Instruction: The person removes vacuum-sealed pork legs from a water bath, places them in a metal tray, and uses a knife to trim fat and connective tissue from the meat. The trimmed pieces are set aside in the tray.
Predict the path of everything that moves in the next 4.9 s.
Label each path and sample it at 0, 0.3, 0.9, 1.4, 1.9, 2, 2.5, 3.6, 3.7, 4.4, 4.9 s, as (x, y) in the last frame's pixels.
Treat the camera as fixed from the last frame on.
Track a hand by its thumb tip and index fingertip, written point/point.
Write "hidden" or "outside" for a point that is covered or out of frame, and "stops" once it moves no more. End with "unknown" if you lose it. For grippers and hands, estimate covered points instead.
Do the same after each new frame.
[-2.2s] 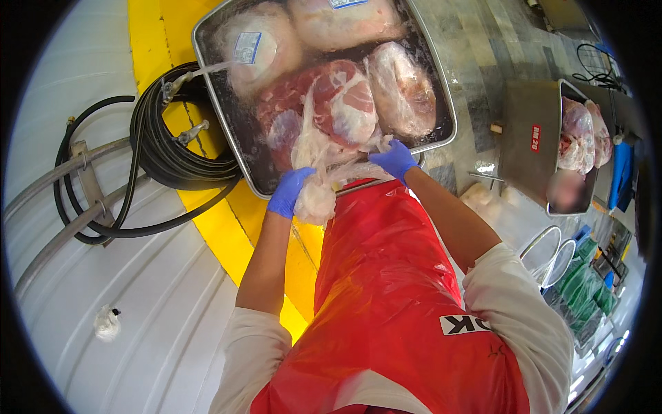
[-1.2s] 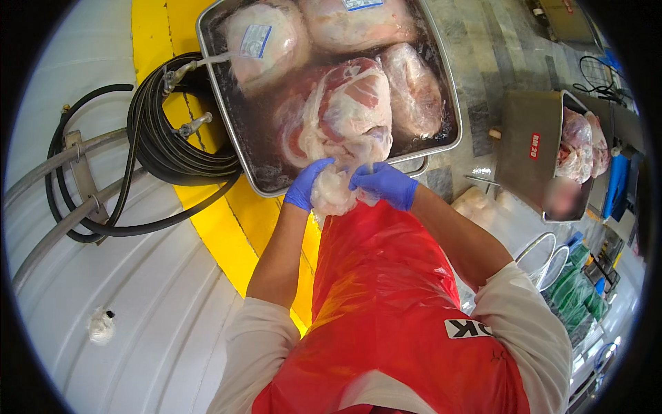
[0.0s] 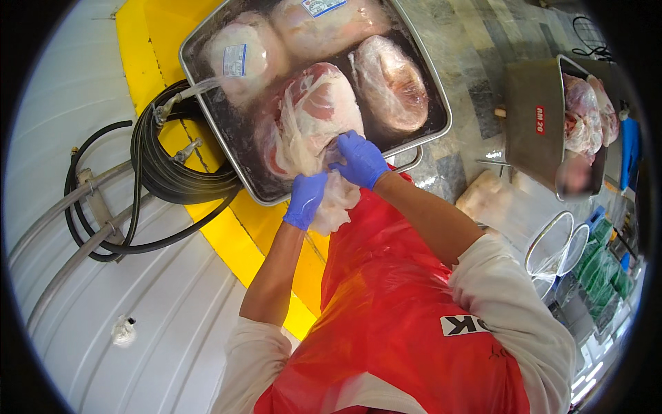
large raw pork leg: (310, 119) (306, 123) (297, 122) (303, 117) (321, 114) (327, 111) (374, 98) (601, 132) (603, 134) (589, 189) (595, 177)
clear plastic vacuum bag: (326, 186) (328, 184) (310, 173) (331, 165) (336, 169) (336, 166) (383, 153) (606, 167) (604, 168) (579, 173) (592, 155)
left hand: (323, 174)/(324, 180) (322, 173)/(327, 176) (337, 190)/(330, 193) (330, 181)/(314, 169) (269, 139)/(274, 142) (271, 128)/(292, 129) (299, 105)/(324, 104) (602, 111)/(590, 98) (611, 122)/(599, 100) (577, 182)/(580, 169) (591, 119)/(592, 118)
right hand: (333, 164)/(340, 146) (336, 166)/(343, 171) (307, 153)/(301, 161) (322, 153)/(319, 160) (353, 155)/(353, 163) (365, 158)/(370, 159) (404, 151)/(404, 155) (617, 170)/(614, 170) (619, 174)/(616, 174) (595, 174)/(592, 173) (600, 174)/(596, 167)

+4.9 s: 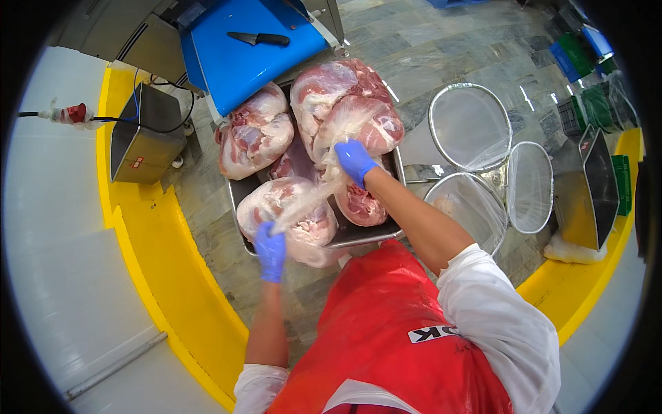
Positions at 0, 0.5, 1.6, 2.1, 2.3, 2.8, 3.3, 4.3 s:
clear plastic vacuum bag: (321, 191) (317, 164) (300, 155) (308, 147) (310, 147) (324, 134) (307, 129) (314, 125)
black-handled knife: (259, 38) (259, 38) (259, 38) (259, 38) (259, 38) (259, 38) (259, 38) (264, 52)
left hand: (279, 232)/(276, 225) (301, 119)/(303, 103) (292, 115)/(295, 118) (313, 120)/(309, 122) (305, 115)/(307, 113) (310, 116)/(316, 114) (332, 126)/(328, 120) (321, 116)/(322, 114)
right hand: (336, 146)/(331, 151) (337, 148)/(324, 158) (320, 115)/(323, 113) (321, 125)/(325, 116) (319, 113)/(323, 108) (341, 94)/(341, 97) (305, 111)/(309, 111) (287, 61)/(293, 53)

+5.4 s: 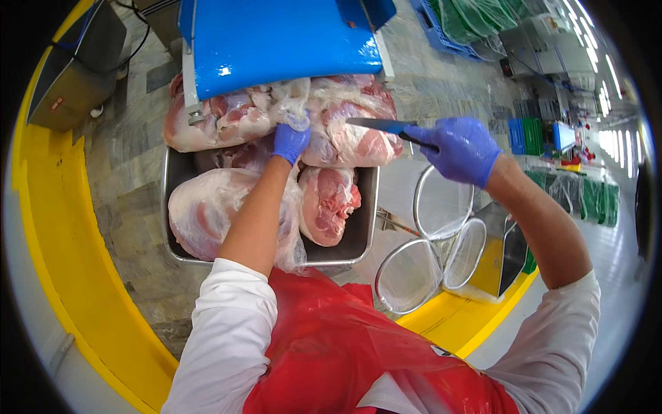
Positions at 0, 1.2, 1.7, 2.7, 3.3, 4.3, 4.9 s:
clear plastic vacuum bag: (297, 129) (291, 138) (299, 132) (290, 135) (289, 155) (303, 147) hidden
black-handled knife: (395, 128) (384, 184) (366, 170) (362, 167) (402, 192) (375, 129) (377, 155)
left hand: (306, 118)/(305, 114) (294, 120)/(293, 118) (303, 118)/(300, 113) (296, 121)/(294, 122) (291, 124)/(287, 126) (316, 98)/(317, 78) unknown
right hand: (427, 144)/(410, 131) (406, 214)/(404, 192) (408, 170)/(401, 158) (375, 190)/(375, 174) (414, 210)/(416, 190) (405, 130)/(409, 127) (381, 193)/(383, 169)

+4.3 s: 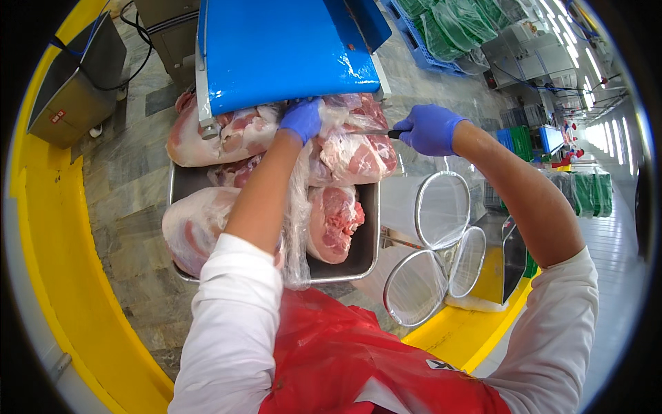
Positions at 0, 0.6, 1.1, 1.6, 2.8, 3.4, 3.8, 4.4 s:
clear plastic vacuum bag: (303, 166) hidden hidden hidden (284, 170) (277, 172) (269, 170) (276, 172)
black-handled knife: (380, 132) (374, 169) (399, 164) (388, 137) (405, 139) (383, 169) (378, 171) (414, 148)
right hand: (404, 137)/(407, 136) (384, 204)/(385, 180) (417, 193)/(413, 177) (406, 142)/(404, 143) (427, 152)/(418, 149) (390, 198)/(390, 179) (381, 209)/(388, 190) (430, 156)/(423, 155)

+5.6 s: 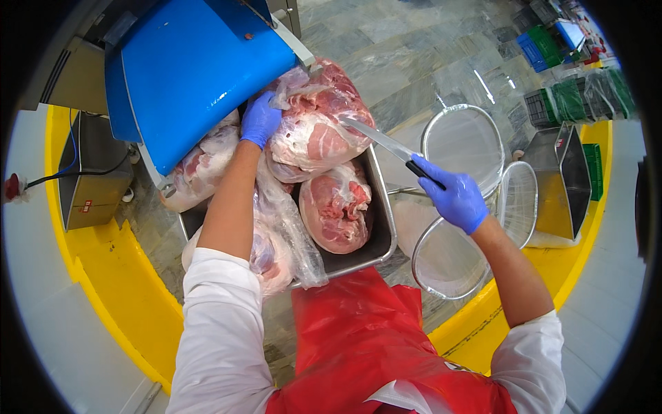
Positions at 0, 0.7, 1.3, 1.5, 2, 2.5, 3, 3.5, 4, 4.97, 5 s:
clear plastic vacuum bag: (272, 191) (285, 196) (287, 205) (285, 202) (278, 195) (285, 200) (279, 196) (284, 195) (289, 192) (278, 200) (278, 199)
black-handled knife: (398, 150) (359, 114) (362, 149) (360, 156) (381, 144) (358, 147) (357, 149) (377, 142) (338, 107) (358, 173) (363, 179)
left hand: (278, 109)/(273, 95) (280, 110)/(275, 100) (258, 126)/(256, 130) (266, 137)/(263, 142) (268, 103)/(267, 100) (292, 106)/(281, 100) (281, 107)/(277, 104) (265, 104)/(266, 99) (274, 99)/(269, 96) (285, 117)/(279, 107) (286, 119)/(278, 109)
right hand: (424, 182)/(417, 158) (377, 129)/(377, 124) (372, 183)/(374, 159) (365, 189)/(369, 165) (403, 166)/(396, 146) (367, 178)/(369, 152) (361, 181)/(365, 158) (404, 172)/(398, 151) (361, 111)/(364, 110) (373, 211)/(376, 186) (378, 220)/(382, 195)

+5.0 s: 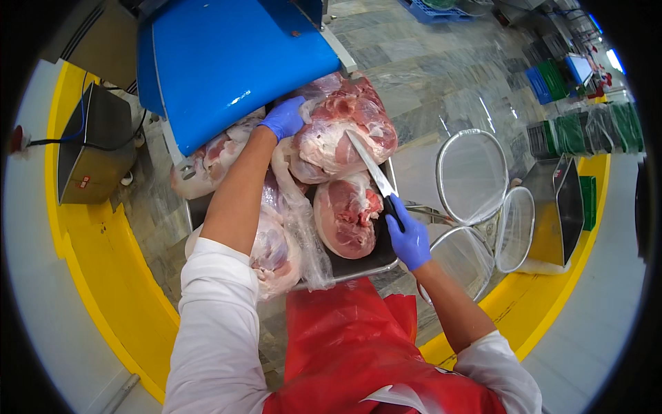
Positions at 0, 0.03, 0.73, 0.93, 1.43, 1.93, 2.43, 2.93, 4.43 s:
black-handled knife: (379, 178) (382, 185) (406, 202) (411, 203) (415, 125) (378, 72) (378, 70) (384, 74) (421, 151)
left hand: (311, 116)/(305, 106) (311, 118)/(304, 107) (307, 97)/(303, 94) (300, 97)/(295, 93) (304, 101)/(299, 98) (320, 95)/(315, 93) (333, 87)/(334, 88) (348, 91)/(345, 91) (329, 87)/(329, 89)
right hand: (389, 216)/(394, 193) (393, 225)/(398, 202) (415, 238)/(420, 219) (418, 239)/(425, 218) (414, 147)/(411, 146) (368, 98)/(372, 100) (368, 100)/(367, 98) (370, 102)/(371, 99) (441, 179)/(433, 162)

